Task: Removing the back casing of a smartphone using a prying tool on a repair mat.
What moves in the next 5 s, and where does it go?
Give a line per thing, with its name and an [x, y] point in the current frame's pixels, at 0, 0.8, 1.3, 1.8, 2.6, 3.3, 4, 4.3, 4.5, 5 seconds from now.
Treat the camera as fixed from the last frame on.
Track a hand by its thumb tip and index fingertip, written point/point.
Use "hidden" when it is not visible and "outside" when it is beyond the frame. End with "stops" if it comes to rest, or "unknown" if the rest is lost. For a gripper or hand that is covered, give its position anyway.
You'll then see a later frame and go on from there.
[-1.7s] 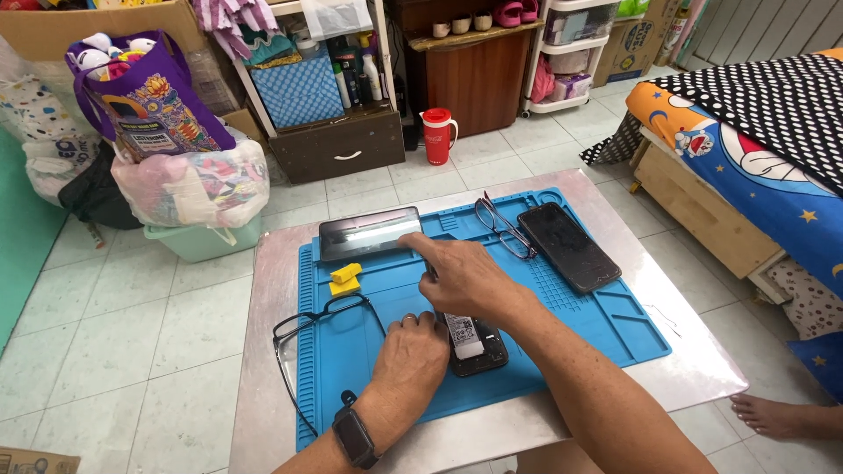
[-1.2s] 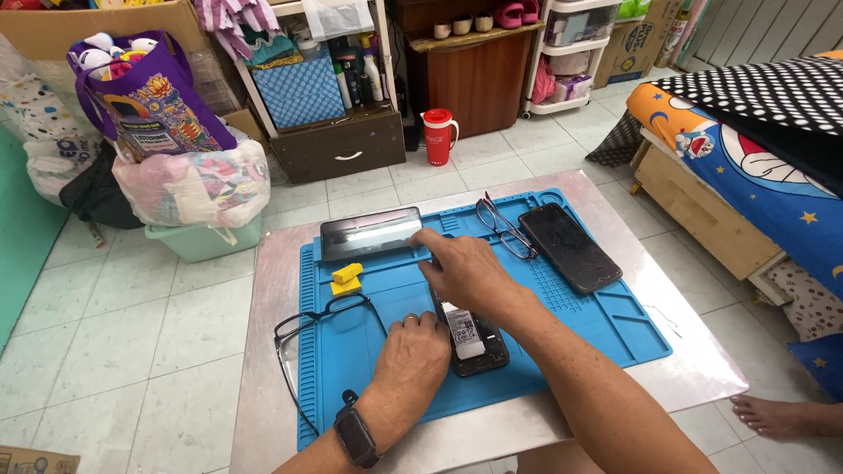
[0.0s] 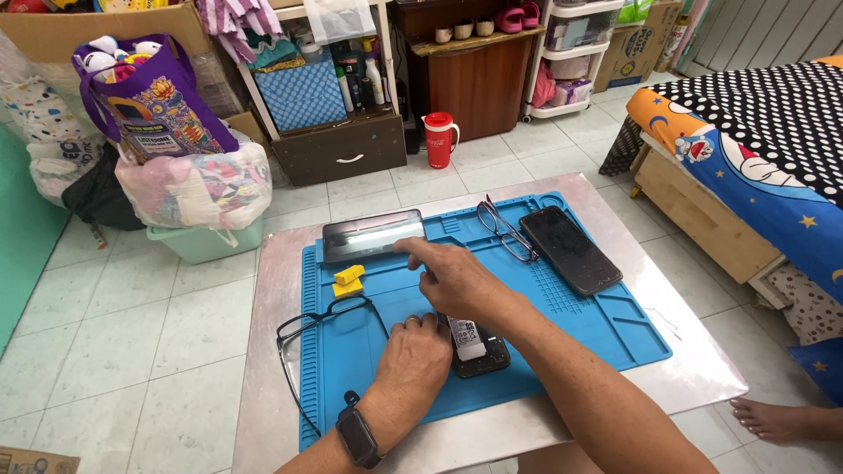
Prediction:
right hand: [429, 275]/[396, 248] [425, 272]/[402, 248] [427, 270]/[406, 256] [427, 275]/[405, 255] [428, 272]/[414, 264] [424, 273]/[414, 261] [429, 273]/[439, 262] [440, 257]/[448, 258] [429, 260]/[441, 262] [433, 271]/[409, 248]

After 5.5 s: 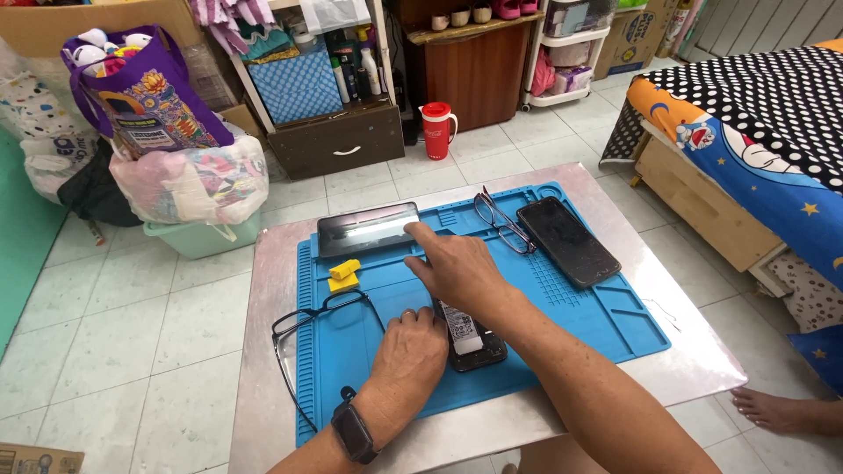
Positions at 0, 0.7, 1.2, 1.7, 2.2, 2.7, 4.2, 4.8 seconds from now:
left hand: [428, 333]/[434, 331] [426, 336]/[432, 336] [471, 364]/[431, 338] [472, 376]/[430, 337] stops
right hand: [409, 261]/[414, 233] [429, 267]/[400, 238] [421, 265]/[414, 237] [424, 259]/[415, 234] [418, 260]/[415, 232] [418, 263]/[409, 235] [422, 257]/[413, 238] [426, 261]/[407, 239]

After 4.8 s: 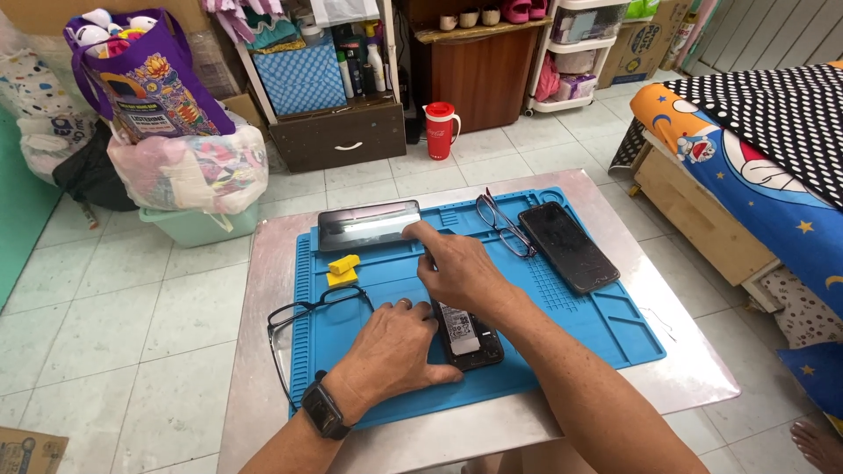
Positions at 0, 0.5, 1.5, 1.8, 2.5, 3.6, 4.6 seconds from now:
left hand: [459, 375]/[426, 332] [459, 376]/[425, 336] [459, 376]/[427, 332] [459, 376]/[427, 331] [462, 377]/[423, 335] [474, 374]/[426, 337] [479, 389]/[419, 361]

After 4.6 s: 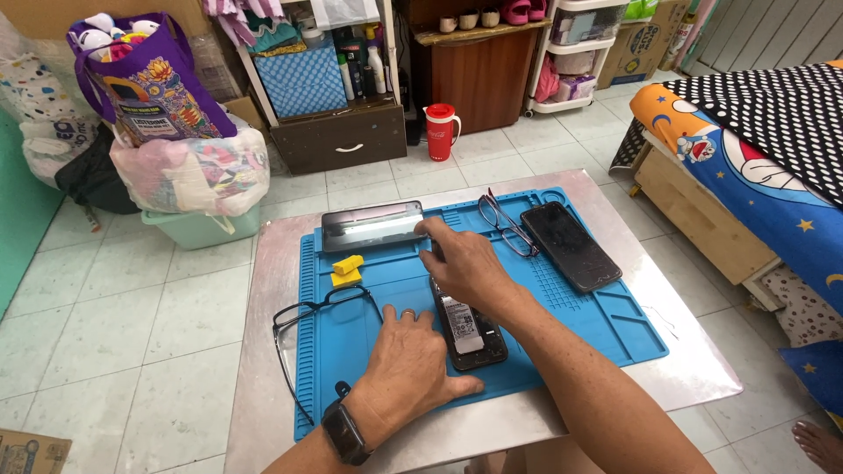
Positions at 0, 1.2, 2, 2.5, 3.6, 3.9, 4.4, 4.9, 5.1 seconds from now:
left hand: [484, 388]/[424, 360] [467, 376]/[431, 338] stops
right hand: [423, 254]/[419, 232] [418, 252]/[424, 241] [433, 259]/[414, 242] [430, 271]/[409, 243] [422, 261]/[419, 249] [435, 253]/[415, 229] [445, 256]/[425, 250] [444, 259]/[434, 256] [443, 258]/[436, 256]

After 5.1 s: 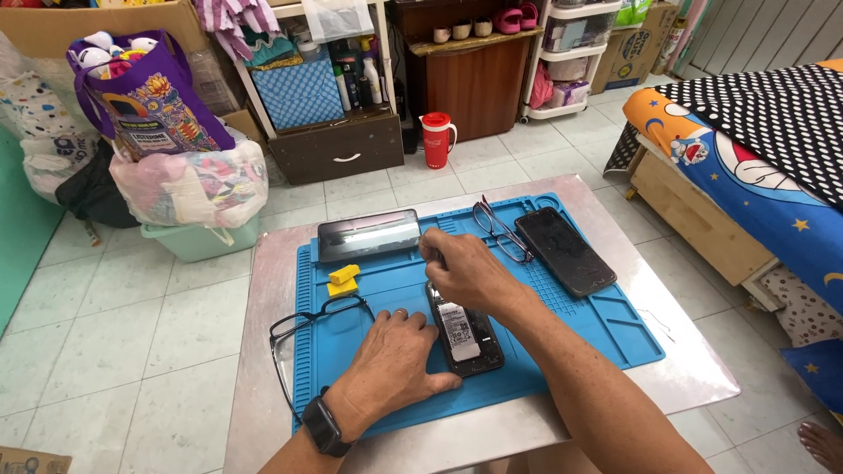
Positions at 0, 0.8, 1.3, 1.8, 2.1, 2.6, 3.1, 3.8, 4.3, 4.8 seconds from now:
thin dark screwdriver-like prying tool: [437, 263] [436, 258] hidden hidden hidden hidden [479, 251] [486, 269] [484, 283] [481, 283]
right hand: [438, 265]/[431, 263] [440, 257]/[430, 259] [428, 255]/[416, 250] [429, 267]/[405, 248] [422, 263]/[402, 229] [421, 263]/[402, 240] [482, 227]/[471, 207] [488, 234]/[475, 228] [481, 248]/[473, 252] [478, 249]/[469, 254]

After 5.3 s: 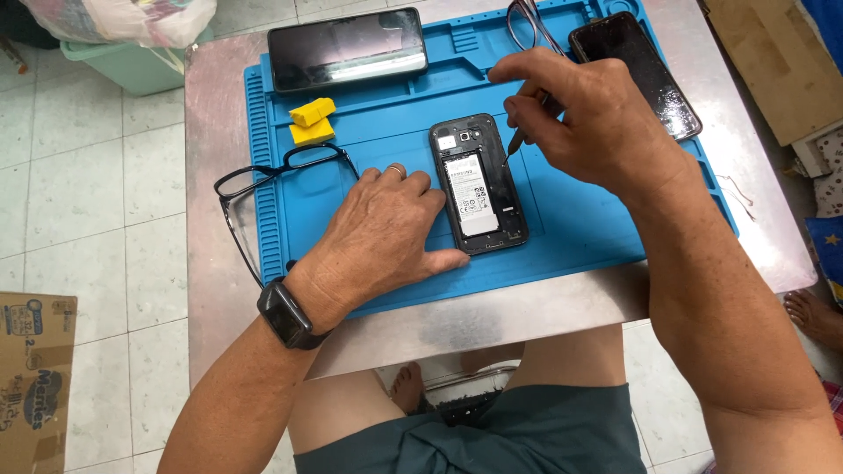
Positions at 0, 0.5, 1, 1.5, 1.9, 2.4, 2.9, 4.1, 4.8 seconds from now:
thin dark screwdriver-like prying tool: [519, 136] [519, 136] [523, 139] [523, 158] [517, 135] [524, 118] [523, 115] [514, 122] [521, 121]
left hand: [464, 263]/[429, 213] [464, 262]/[431, 211] [464, 266]/[433, 213] [465, 285]/[435, 237] [473, 273]/[441, 217] [469, 263]/[438, 209] stops
right hand: [515, 104]/[499, 79] [512, 117]/[494, 93] [503, 98]/[517, 71] [517, 158]/[486, 119] [514, 141]/[482, 105] [507, 121]/[484, 57] [512, 113]/[486, 69] [509, 131]/[468, 87] [503, 119]/[487, 78]

